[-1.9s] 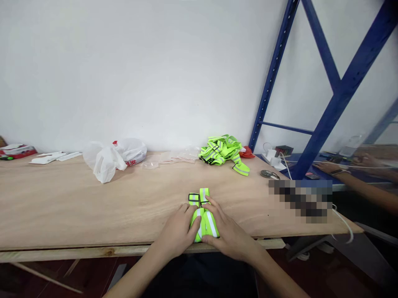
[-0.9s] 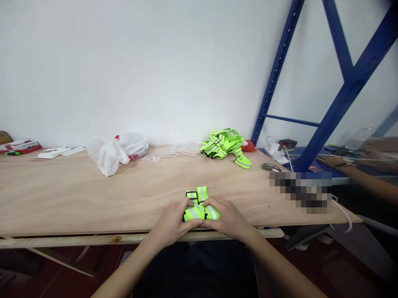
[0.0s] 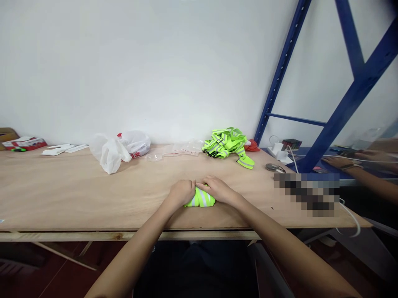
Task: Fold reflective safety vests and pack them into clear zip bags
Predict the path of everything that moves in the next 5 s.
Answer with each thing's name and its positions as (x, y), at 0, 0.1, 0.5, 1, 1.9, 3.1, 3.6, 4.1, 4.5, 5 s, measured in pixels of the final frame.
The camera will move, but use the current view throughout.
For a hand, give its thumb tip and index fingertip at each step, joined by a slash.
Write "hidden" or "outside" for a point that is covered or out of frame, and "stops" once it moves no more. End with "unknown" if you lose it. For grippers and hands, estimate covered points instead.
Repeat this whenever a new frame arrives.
neon yellow reflective safety vest: (200, 197) (200, 197) (201, 196) (193, 196) (206, 181) (211, 178) (210, 178) (216, 188) (212, 186) (213, 176)
clear zip bag: hidden hidden hidden hidden hidden hidden (194, 182) (186, 182) (180, 181) (189, 167)
left hand: (194, 181)/(192, 191) (195, 181)/(193, 190) (195, 180)/(195, 188) (189, 179)/(190, 169) (193, 163)/(195, 156) (189, 158)/(193, 152) (193, 198)/(200, 164) (186, 179)/(188, 162) (175, 173)/(165, 178) (177, 163)/(173, 161)
right hand: (196, 184)/(202, 190) (196, 183)/(204, 190) (199, 183)/(198, 183) (186, 201)/(186, 173) (204, 188)/(204, 171) (209, 188)/(209, 168) (207, 187)/(206, 168) (215, 197)/(201, 179) (212, 191)/(198, 184) (208, 174)/(206, 172)

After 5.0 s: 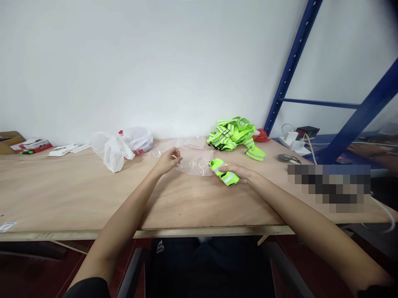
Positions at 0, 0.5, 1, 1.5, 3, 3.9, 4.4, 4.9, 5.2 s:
neon yellow reflective safety vest: (223, 171) (228, 165) (231, 161) (227, 165) (221, 166) (221, 167) (220, 167) (213, 178) (212, 182)
clear zip bag: (196, 162) (205, 148) (208, 142) (202, 148) (204, 158) (204, 158) (198, 159) (199, 171) (198, 178)
left hand: (183, 159)/(179, 157) (191, 150)/(190, 149) (189, 152)/(189, 154) (186, 150)/(185, 145) unknown
right hand: (218, 170)/(215, 167) (222, 160)/(219, 159) (229, 155)/(223, 154) (222, 163)/(221, 156) (218, 173)/(216, 154) (218, 173)/(215, 155) (217, 176)/(213, 157) (212, 184)/(206, 167) (212, 186)/(205, 173)

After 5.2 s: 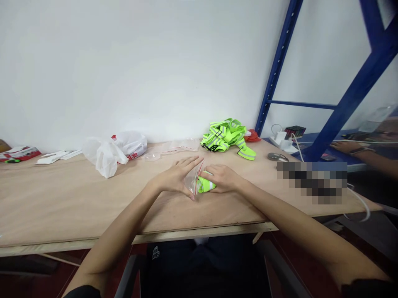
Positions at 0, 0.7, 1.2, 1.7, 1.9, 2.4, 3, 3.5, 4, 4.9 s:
neon yellow reflective safety vest: (206, 184) (205, 181) (204, 178) (204, 178) (205, 178) (207, 180) (207, 177) (207, 178) (206, 177) (204, 174)
clear zip bag: (192, 180) (183, 174) (186, 177) (191, 178) (190, 177) (192, 179) (191, 176) (192, 177) (192, 176) (197, 179)
left hand: (197, 199)/(204, 159) (192, 182)/(193, 152) (199, 192)/(204, 161) (199, 192)/(203, 161) (199, 191)/(199, 168) (202, 192)/(205, 174) (204, 184)/(202, 175) (203, 184)/(202, 172) (204, 186)/(201, 163) (205, 182)/(206, 172)
right hand: (206, 188)/(199, 175) (208, 186)/(196, 167) (207, 187)/(200, 168) (205, 187)/(200, 168) (204, 189)/(201, 170) (202, 182)/(204, 172) (216, 157)/(210, 162) (209, 183)/(206, 169) (207, 177)/(207, 169) (204, 172)/(207, 162)

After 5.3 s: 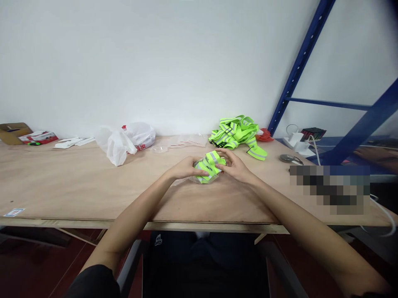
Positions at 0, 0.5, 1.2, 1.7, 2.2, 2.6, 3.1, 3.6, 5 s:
neon yellow reflective safety vest: (209, 167) (207, 168) (208, 168) (211, 165) (206, 165) (207, 167) (203, 168) (193, 171) (193, 166)
clear zip bag: (203, 173) (198, 174) (200, 172) (208, 168) (203, 169) (206, 169) (206, 168) (196, 172) (193, 165)
left hand: (210, 174)/(213, 167) (210, 170)/(208, 157) (207, 166)/(207, 166) (215, 179)/(217, 157) (212, 171)/(212, 156) (213, 175)/(213, 161) (215, 176)/(215, 161) (214, 179)/(216, 168) (199, 146)/(199, 148)
right hand: (215, 164)/(213, 151) (212, 169)/(212, 161) (213, 170)/(210, 159) (215, 168)/(210, 158) (212, 167)/(212, 158) (213, 169)/(212, 167) (212, 172)/(211, 171) (217, 185)/(206, 180) (217, 161)/(218, 149)

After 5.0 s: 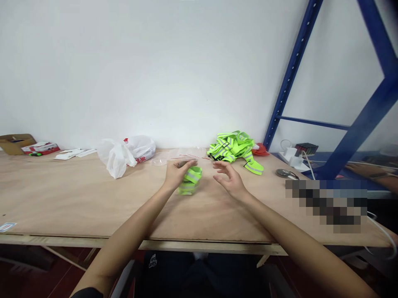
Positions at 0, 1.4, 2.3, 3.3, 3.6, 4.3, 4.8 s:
neon yellow reflective safety vest: (190, 180) (205, 188) (206, 190) (206, 197) (207, 198) (208, 204) (209, 202)
clear zip bag: (190, 179) (205, 183) (205, 185) (205, 193) (205, 195) (207, 201) (208, 198)
left hand: (196, 161)/(196, 162) (193, 160)/(192, 164) (195, 163)/(193, 168) (201, 168)/(197, 172) (203, 170)/(199, 173) (207, 176)/(204, 177) (201, 173)/(199, 176)
right hand: (213, 175)/(214, 164) (218, 163)/(217, 164) (216, 164)/(217, 167) (211, 169)/(214, 173) (209, 171)/(210, 175) (206, 178)/(209, 181) (209, 176)/(213, 180)

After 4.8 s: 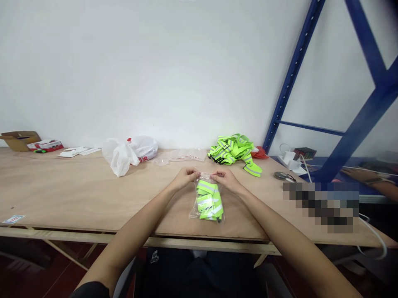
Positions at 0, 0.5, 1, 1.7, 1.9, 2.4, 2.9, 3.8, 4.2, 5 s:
neon yellow reflective safety vest: (210, 200) (209, 200) (208, 199) (204, 195) (206, 194) (204, 195) (206, 194) (196, 150) stops
clear zip bag: (208, 197) (207, 197) (207, 197) (203, 193) (205, 193) (204, 193) (205, 191) (196, 151) stops
clear zip bag: hidden hidden hidden hidden hidden (196, 154) (180, 156) (176, 152) (167, 154) (164, 156)
neon yellow reflective safety vest: hidden hidden hidden hidden hidden hidden hidden (228, 150) (226, 151) (199, 171)
left hand: (203, 173)/(200, 176) (201, 172)/(198, 176) (199, 172)/(196, 176) (193, 168)/(193, 171) (193, 168)/(195, 168) (199, 162)/(203, 158) (167, 152)/(172, 144) (164, 151)/(174, 144) (169, 164)/(178, 161) (187, 178)/(194, 164)
right hand: (209, 176)/(213, 180) (209, 176)/(212, 179) (210, 175)/(212, 180) (215, 179)/(221, 184) (217, 179)/(221, 184) (214, 177)/(216, 183) (206, 175)/(212, 176) (235, 150)/(234, 150) (229, 152)/(231, 147) (175, 201)/(166, 195)

